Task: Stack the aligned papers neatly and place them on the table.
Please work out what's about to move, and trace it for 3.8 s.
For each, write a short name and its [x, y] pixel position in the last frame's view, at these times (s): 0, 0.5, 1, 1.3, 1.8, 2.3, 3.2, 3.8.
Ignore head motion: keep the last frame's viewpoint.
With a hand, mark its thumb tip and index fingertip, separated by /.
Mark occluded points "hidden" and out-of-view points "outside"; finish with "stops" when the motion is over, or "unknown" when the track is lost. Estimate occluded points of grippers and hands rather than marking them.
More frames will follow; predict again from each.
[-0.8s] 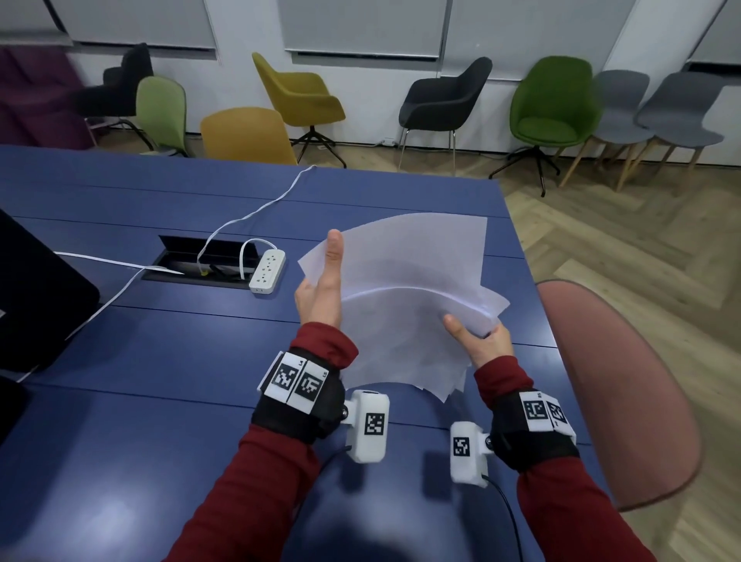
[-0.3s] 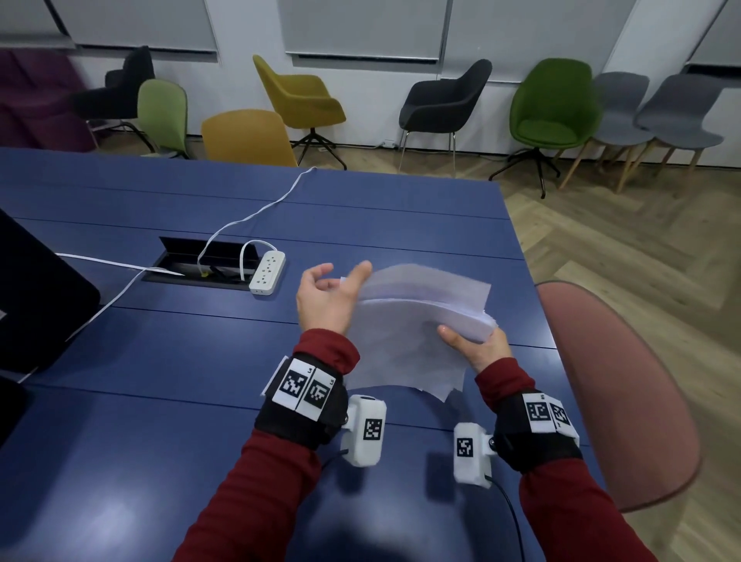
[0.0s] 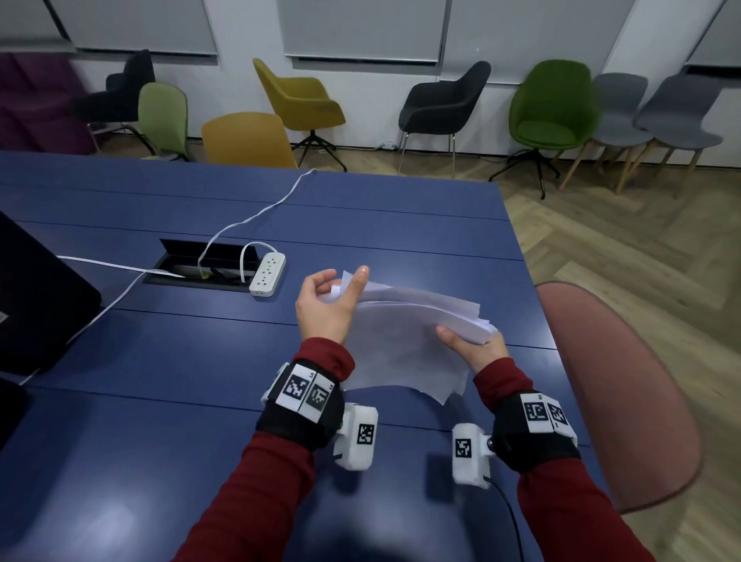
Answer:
stack of white papers: [406, 334] [407, 339] [408, 339] [413, 335] [407, 337] [406, 314] [411, 316] [411, 339]
left hand: [364, 269]/[338, 270] [364, 280]/[348, 285] [365, 281]/[363, 297] [376, 278]/[370, 290] [347, 272]/[354, 293] [350, 259]/[362, 279] [356, 300]/[362, 276] [391, 299]/[400, 290]
right hand: [436, 333]/[442, 323] [442, 337]/[449, 326] [463, 300]/[459, 305] [472, 285]/[464, 303] [472, 297]/[458, 293] [454, 290]/[457, 314] [444, 297]/[447, 292] [431, 313]/[441, 324]

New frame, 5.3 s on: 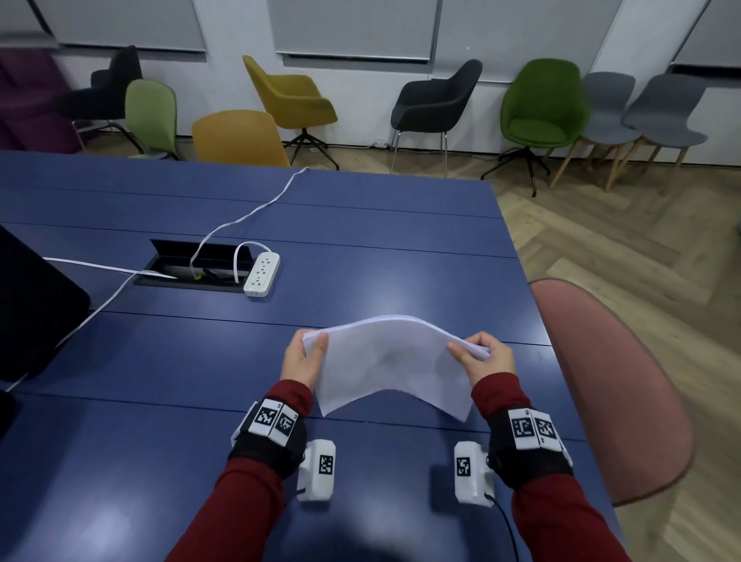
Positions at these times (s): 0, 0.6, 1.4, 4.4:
stack of white papers: [394, 359] [409, 359] [405, 353] [386, 357]
left hand: [328, 331]/[326, 336] [375, 322]/[377, 317] [379, 317]/[370, 325] [333, 427]/[334, 427]
right hand: [448, 342]/[464, 354] [440, 336]/[445, 338] [450, 311]/[445, 317] [434, 416]/[436, 408]

